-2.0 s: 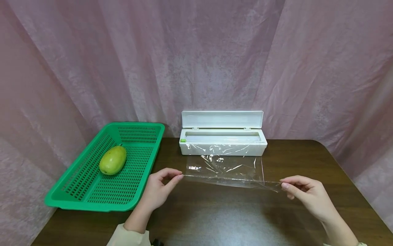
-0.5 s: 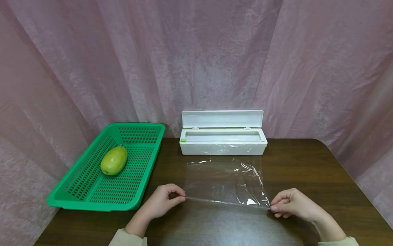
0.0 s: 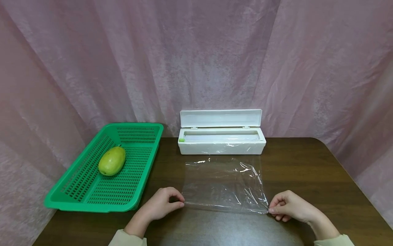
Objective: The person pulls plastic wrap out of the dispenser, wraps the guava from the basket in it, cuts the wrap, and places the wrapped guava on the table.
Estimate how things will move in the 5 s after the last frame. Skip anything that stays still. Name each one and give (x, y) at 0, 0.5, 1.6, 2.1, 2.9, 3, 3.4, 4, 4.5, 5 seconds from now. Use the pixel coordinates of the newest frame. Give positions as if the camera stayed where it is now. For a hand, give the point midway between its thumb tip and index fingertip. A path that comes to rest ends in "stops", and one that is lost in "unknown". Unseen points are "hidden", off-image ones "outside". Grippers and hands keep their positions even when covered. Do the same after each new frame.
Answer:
left hand: (182, 202) (182, 196) (165, 172) (150, 165) (134, 151) (132, 148) (126, 140) (117, 137) (110, 145) (113, 152)

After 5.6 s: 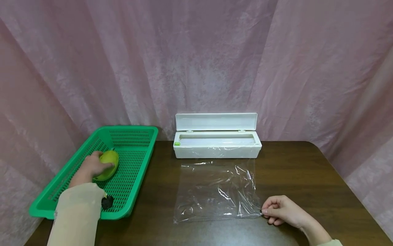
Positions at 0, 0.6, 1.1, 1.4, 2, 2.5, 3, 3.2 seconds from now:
green guava: (106, 165) (107, 165) (108, 165) (109, 159) (112, 152) (113, 146) (118, 145) (120, 144)
left hand: (106, 158) (107, 160) (108, 159) (108, 155) (110, 148) (111, 143) (117, 141) (120, 142)

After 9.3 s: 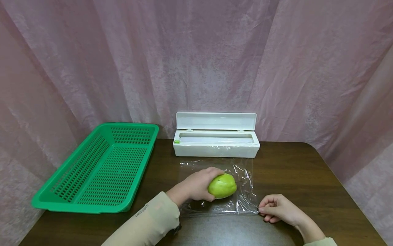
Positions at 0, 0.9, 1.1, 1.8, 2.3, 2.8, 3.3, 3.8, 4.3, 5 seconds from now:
clear plastic wrap sheet: (215, 187) (215, 187) (215, 187) (216, 186) (216, 186) (217, 186) (218, 184) (218, 181) (219, 177) (218, 174)
left hand: (217, 184) (214, 181) (210, 181) (193, 196) (184, 214) (180, 213) (180, 212) (181, 204) (182, 192) (183, 182)

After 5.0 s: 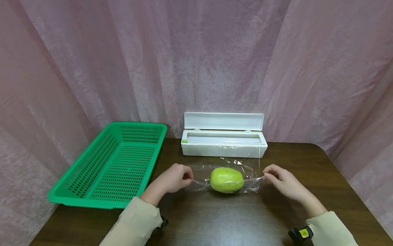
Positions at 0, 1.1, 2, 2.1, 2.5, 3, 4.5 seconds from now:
green guava: (227, 180) (226, 181) (227, 180) (227, 179) (226, 178) (227, 177) (225, 170)
clear plastic wrap sheet: (225, 174) (224, 174) (224, 173) (224, 173) (224, 173) (224, 171) (224, 163)
left hand: (190, 181) (190, 181) (218, 186) (223, 190) (223, 187) (221, 181) (219, 172)
right hand: (260, 174) (222, 177) (222, 172) (222, 172) (222, 171) (222, 168) (225, 173)

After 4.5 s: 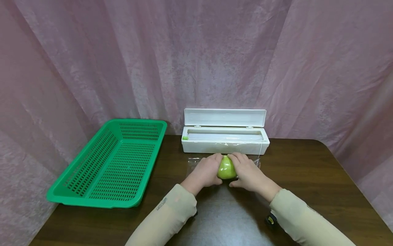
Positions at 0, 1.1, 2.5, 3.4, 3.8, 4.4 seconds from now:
green guava: (227, 167) (228, 168) (229, 173) (229, 176) stops
left hand: (220, 170) (222, 167) (223, 174) (223, 179) (223, 181) (223, 182)
right hand: (226, 170) (225, 168) (226, 173) (226, 176) stops

